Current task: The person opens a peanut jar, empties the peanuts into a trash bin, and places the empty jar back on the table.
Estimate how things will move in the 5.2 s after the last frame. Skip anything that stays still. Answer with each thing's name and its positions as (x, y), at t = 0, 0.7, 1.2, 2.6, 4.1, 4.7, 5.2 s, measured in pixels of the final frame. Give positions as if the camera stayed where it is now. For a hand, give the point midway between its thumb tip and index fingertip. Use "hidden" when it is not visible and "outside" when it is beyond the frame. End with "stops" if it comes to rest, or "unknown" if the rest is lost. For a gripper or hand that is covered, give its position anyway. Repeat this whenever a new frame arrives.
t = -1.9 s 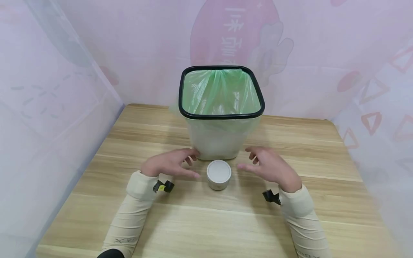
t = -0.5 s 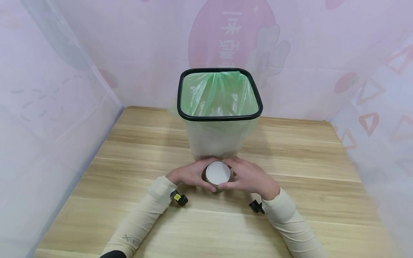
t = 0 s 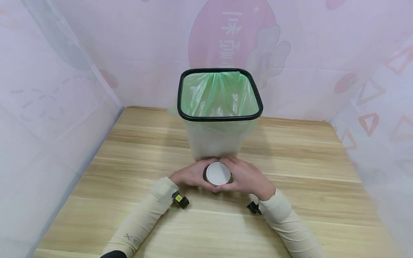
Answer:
clear plastic peanut jar: (218, 181) (218, 182) (217, 180) (222, 171) (222, 172) (221, 176) (222, 182)
white round jar lid: (218, 173) (218, 174) (218, 173) (223, 163) (222, 165) (223, 169) (224, 176)
left hand: (215, 178) (215, 178) (214, 177) (220, 168) (221, 168) (222, 174) (224, 183)
right hand: (211, 177) (212, 178) (211, 177) (217, 166) (217, 168) (217, 172) (219, 179)

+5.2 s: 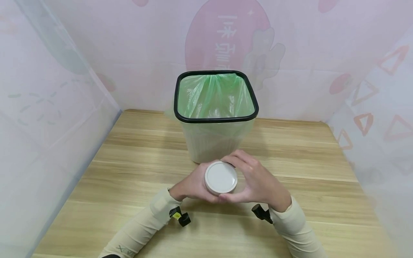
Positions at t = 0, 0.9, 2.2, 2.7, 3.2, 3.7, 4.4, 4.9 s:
white round jar lid: (221, 177) (220, 168) (224, 177) stops
left hand: (221, 183) (219, 172) (224, 180) stops
right hand: (215, 179) (218, 170) (219, 176) stops

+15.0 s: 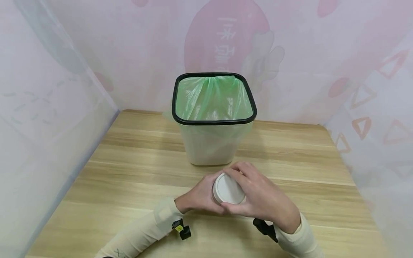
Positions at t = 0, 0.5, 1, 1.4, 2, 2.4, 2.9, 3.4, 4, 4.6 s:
clear plastic peanut jar: (225, 192) (223, 189) (219, 184) (217, 178) (206, 166) (199, 160) (196, 158) (193, 158) (189, 155) (185, 154)
white round jar lid: (229, 188) (233, 187) (240, 184) (245, 180) (243, 177) (232, 179) (223, 183) (222, 186) stops
left hand: (227, 191) (227, 189) (224, 186) (220, 182) (210, 168) (203, 163) (200, 160) (198, 160) (194, 158) (190, 156)
right hand: (217, 188) (220, 186) (227, 182) (232, 178) (231, 175) (221, 177) (213, 182) (212, 185) (212, 188) (211, 189)

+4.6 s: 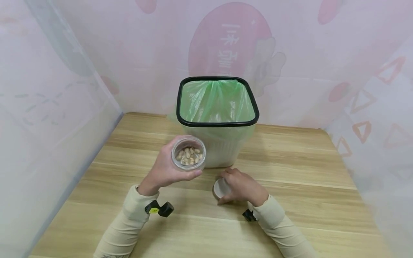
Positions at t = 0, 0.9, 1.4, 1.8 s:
clear plastic peanut jar: (189, 155) (183, 146) (173, 140) (164, 131)
left hand: (194, 157) (189, 148) (180, 141) (172, 133)
right hand: (213, 190) (233, 158) (255, 129) (255, 114)

